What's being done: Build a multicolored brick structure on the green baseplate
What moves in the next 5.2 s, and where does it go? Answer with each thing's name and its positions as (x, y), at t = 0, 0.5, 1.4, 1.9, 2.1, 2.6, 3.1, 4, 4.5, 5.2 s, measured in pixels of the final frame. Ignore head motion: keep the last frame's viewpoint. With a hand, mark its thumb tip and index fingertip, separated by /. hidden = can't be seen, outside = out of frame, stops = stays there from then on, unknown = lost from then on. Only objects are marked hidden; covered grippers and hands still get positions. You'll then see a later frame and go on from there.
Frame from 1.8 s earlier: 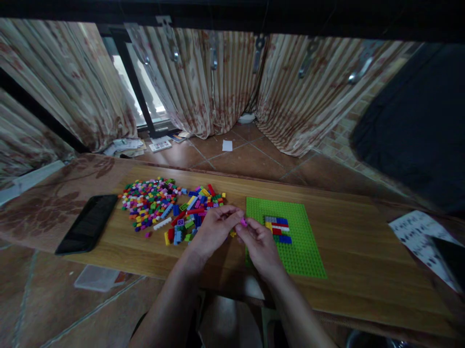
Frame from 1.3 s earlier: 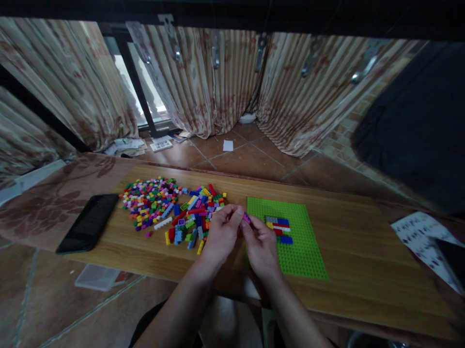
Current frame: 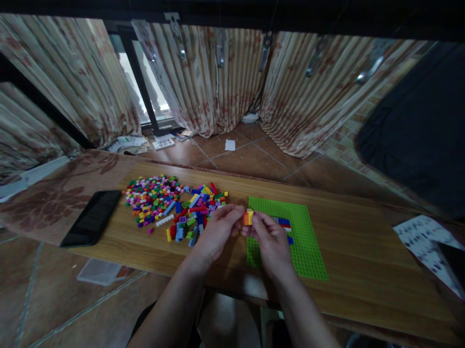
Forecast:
orange brick: (246, 219) (239, 215) (225, 207) (215, 207) (218, 207) (236, 212) (264, 222) (298, 230) (288, 231) (286, 231)
yellow brick: (250, 217) (253, 211) (248, 216) (229, 212) (228, 210) (234, 217) (240, 224) stops
small blue brick: hidden hidden hidden (233, 213) (233, 213) hidden hidden (243, 210) stops
left hand: (245, 209)/(245, 216) (253, 215)/(254, 219) (226, 203)/(232, 204) (218, 204)/(223, 201) (221, 204)/(224, 199) (237, 211)/(235, 208) (269, 227)/(266, 220) (274, 224)/(277, 223) (267, 224)/(272, 224) (272, 227)/(273, 225)
right hand: (252, 216)/(248, 215) (256, 215)/(252, 214) (248, 213)/(247, 212) (232, 218)/(231, 209) (230, 220)/(229, 209) (236, 220)/(237, 209) (266, 226)/(262, 221) (300, 231)/(292, 229) (291, 228)/(290, 233) (287, 227)/(289, 233)

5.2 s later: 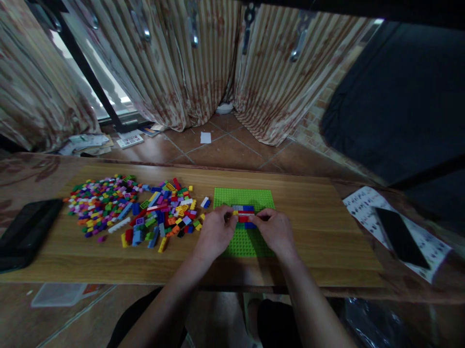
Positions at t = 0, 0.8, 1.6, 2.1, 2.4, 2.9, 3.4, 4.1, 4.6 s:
right hand: (250, 215)/(254, 220) (255, 214)/(256, 220) (256, 216)/(255, 221) (256, 217)/(255, 221) (253, 217)/(255, 223) (253, 216)/(256, 223) (271, 207)/(266, 219) (250, 216)/(253, 207) (247, 216)/(252, 207)

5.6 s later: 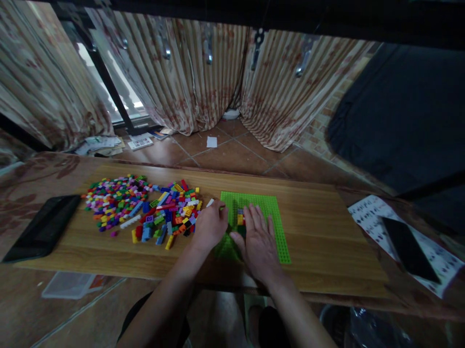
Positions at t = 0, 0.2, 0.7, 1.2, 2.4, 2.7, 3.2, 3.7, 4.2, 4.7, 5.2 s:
magenta brick: hidden hidden hidden hidden (201, 222) (199, 222) (201, 218) (211, 215) (191, 220) stops
yellow brick: (208, 221) (208, 221) (208, 221) (208, 221) (208, 221) (206, 224) (205, 217) (204, 209) hidden hidden hidden
white brick: (210, 203) (210, 203) (210, 203) (210, 203) (210, 203) (210, 203) (210, 203) (210, 203) (210, 203) (206, 207) (194, 209)
small blue brick: (213, 206) (213, 206) (213, 206) (213, 206) (213, 206) (213, 206) (213, 206) (213, 206) (213, 206) (210, 208) (197, 210)
left hand: (225, 209)/(226, 208) (224, 208)/(225, 208) (221, 211)/(222, 210) (215, 205)/(220, 206) (175, 207)/(184, 204) (170, 205)/(181, 203) (202, 214)/(202, 224) (193, 201)/(195, 210) (182, 203)/(185, 212) (181, 202)/(185, 209) (192, 203)/(197, 210)
right hand: (235, 229)/(244, 206) (228, 236)/(241, 211) (225, 240)/(240, 211) (232, 226)/(247, 201) (197, 229)/(199, 214) (196, 225)/(196, 213) (200, 221)/(199, 217) (211, 216)/(211, 214) (212, 212)/(210, 203) (207, 210)/(205, 203) (196, 215)/(193, 202)

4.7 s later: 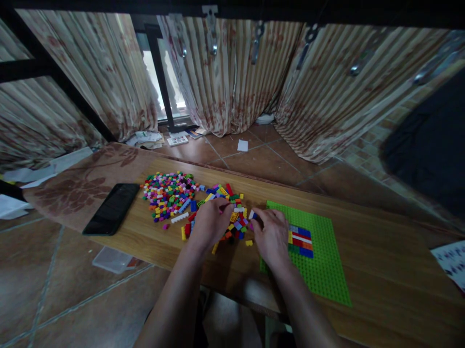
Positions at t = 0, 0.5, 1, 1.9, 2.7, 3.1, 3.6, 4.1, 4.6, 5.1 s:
small blue brick: (255, 217) (249, 218) (256, 218) (246, 220) hidden hidden hidden hidden hidden hidden
dark blue brick: hidden hidden hidden hidden hidden (201, 190) (274, 220) (353, 225) (324, 227) (298, 227)
left hand: (232, 206)/(234, 213) (246, 210)/(249, 218) (255, 213)/(257, 219) (211, 196)/(217, 195) (196, 210)/(194, 204) (202, 196)/(200, 189) (273, 225)/(281, 218) (280, 225)/(285, 216) stops
right hand: (254, 218)/(251, 210) (250, 224)/(249, 210) (252, 220)/(252, 217) (251, 223)/(245, 219) (253, 224)/(245, 221) (254, 226)/(245, 223) (282, 224)/(278, 213) (352, 230)/(350, 224) (328, 231)/(322, 226) (305, 230)/(298, 224)

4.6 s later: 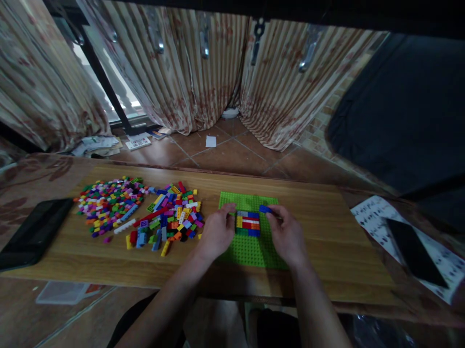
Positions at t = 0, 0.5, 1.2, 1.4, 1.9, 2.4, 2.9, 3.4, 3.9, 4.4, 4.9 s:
dark blue brick: (265, 209) (245, 213) (243, 213) (243, 212) (244, 214) (244, 214) (243, 214) (259, 208) (259, 213) (257, 216) (253, 217)
right hand: (268, 212)/(266, 209) (251, 215)/(247, 210) (247, 215)/(244, 210) (248, 215)/(244, 210) (247, 215)/(243, 211) (264, 206)/(260, 203) (250, 213)/(246, 208) (263, 211)/(260, 208) (264, 214)/(260, 211) (258, 218)/(261, 221) (254, 223)/(253, 212)

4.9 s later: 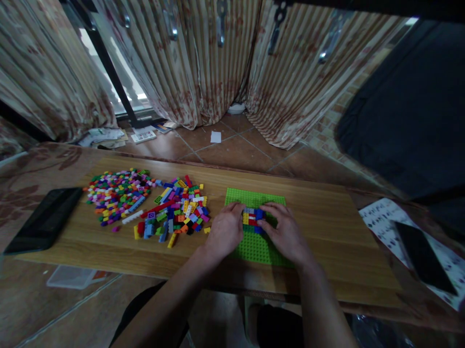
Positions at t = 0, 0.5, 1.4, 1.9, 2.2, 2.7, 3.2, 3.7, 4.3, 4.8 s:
dark blue brick: (259, 214) (247, 211) stops
left hand: (239, 216)/(247, 208) (235, 216)/(246, 206) (236, 219)/(251, 208) (236, 218)/(250, 208) (236, 213)/(246, 206) (220, 206)/(229, 205) (237, 209)/(242, 213) (243, 212)/(246, 214) (234, 202)/(235, 212) (167, 188)/(170, 192)
right hand: (260, 220)/(259, 208) (248, 215)/(245, 205) (249, 216)/(245, 207) (248, 215)/(244, 206) (248, 215)/(244, 207) (248, 217)/(247, 209) (248, 216)/(246, 209) (247, 217)/(244, 209) (283, 199)/(278, 196) (275, 200)/(270, 198)

